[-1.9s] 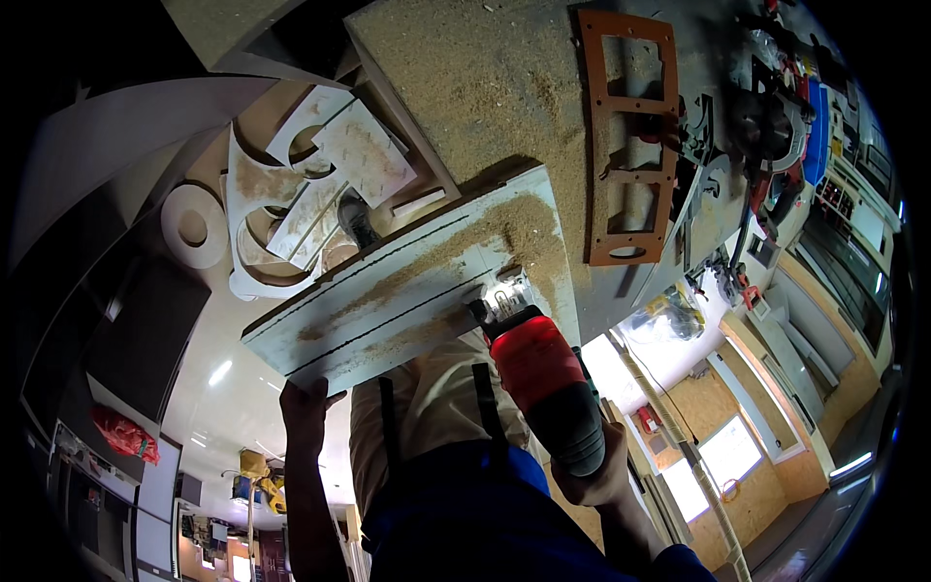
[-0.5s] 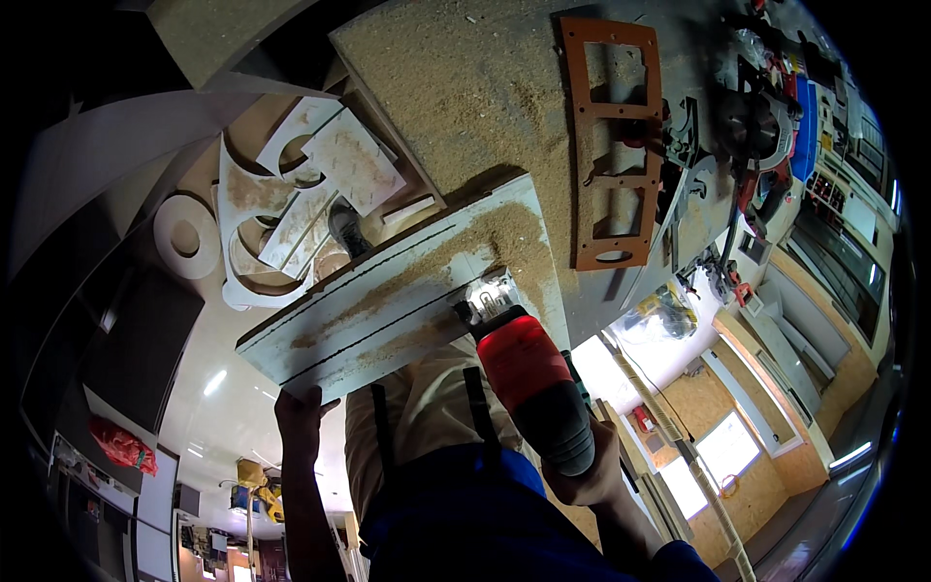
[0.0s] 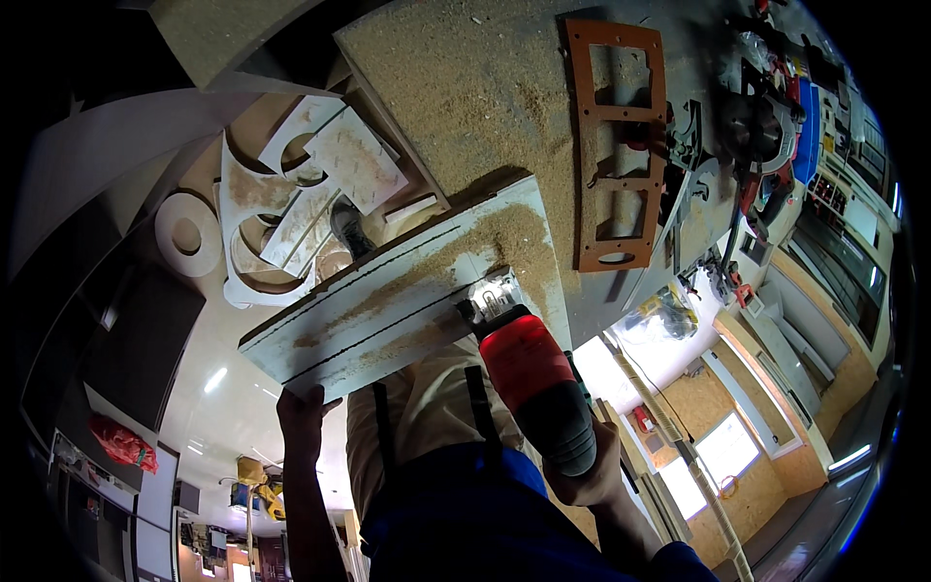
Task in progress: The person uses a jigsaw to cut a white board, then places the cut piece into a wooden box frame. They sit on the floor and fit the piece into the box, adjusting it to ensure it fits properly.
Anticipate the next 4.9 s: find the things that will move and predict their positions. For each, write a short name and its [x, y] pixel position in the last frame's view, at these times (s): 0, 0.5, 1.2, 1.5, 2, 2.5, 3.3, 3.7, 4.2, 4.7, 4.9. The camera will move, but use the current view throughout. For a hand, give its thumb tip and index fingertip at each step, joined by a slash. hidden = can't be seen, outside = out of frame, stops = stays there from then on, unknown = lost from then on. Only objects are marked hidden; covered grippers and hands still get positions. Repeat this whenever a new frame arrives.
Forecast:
red and black jigsaw: [528, 371] [528, 369] [527, 369] [527, 367] [527, 366] [528, 365] [526, 362] [527, 360] [531, 355] stops
white board strip: [387, 349] [386, 348] [386, 348] [386, 347] [386, 347] [385, 348] [385, 347] [384, 350] [359, 357] [234, 353] [134, 370]
right hand: [548, 458]/[547, 419] [550, 457]/[547, 419] [552, 453]/[554, 423] [551, 451]/[562, 445] [547, 457]/[545, 413] [547, 455]/[546, 415] [549, 450]/[556, 430] [551, 448]/[561, 443] [554, 448]/[556, 422] [548, 443]/[545, 416] [546, 444]/[551, 416]

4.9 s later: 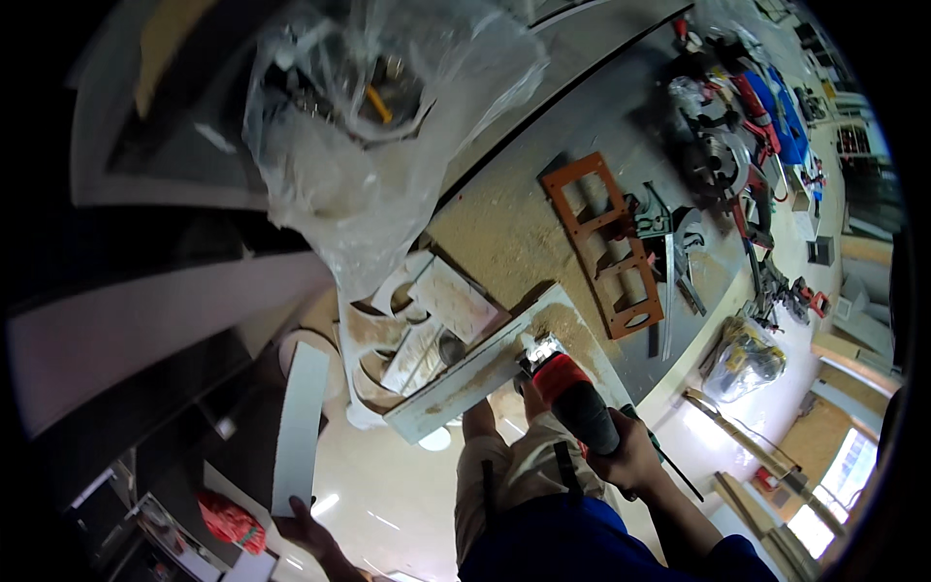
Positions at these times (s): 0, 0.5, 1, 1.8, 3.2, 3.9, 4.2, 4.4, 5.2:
white board strip: [300, 426] [474, 262] [487, 254] stops
left hand: [292, 497]/[274, 490] [427, 309]/[424, 303] [374, 438]/[369, 427] [406, 444]/[399, 428] stops
right hand: [594, 453]/[596, 434] [587, 454]/[593, 434] [593, 456]/[590, 433] [597, 455]/[600, 441] [596, 453]/[601, 447] [604, 457]/[606, 447] [607, 457]/[611, 451] [601, 455]/[607, 449] [598, 454]/[604, 446]

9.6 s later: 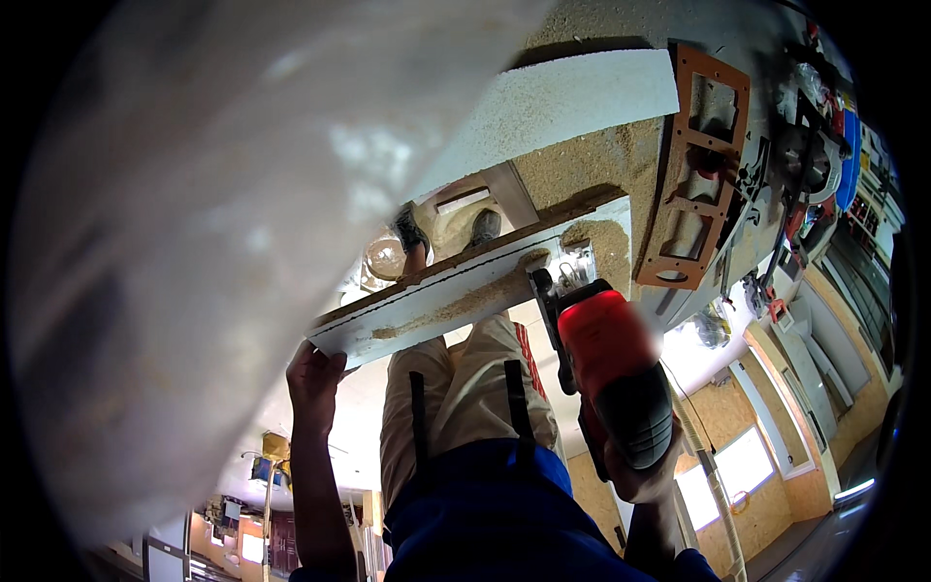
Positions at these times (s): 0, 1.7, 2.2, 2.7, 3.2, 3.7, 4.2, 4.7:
red and black jigsaw: [610, 358] [616, 353] [599, 330] [617, 314] [619, 341] [628, 338] stops
right hand: [618, 443]/[628, 439] [625, 437]/[636, 424] [626, 439]/[629, 430] [618, 433]/[627, 410] [625, 437]/[627, 425] [631, 425]/[653, 398] stops

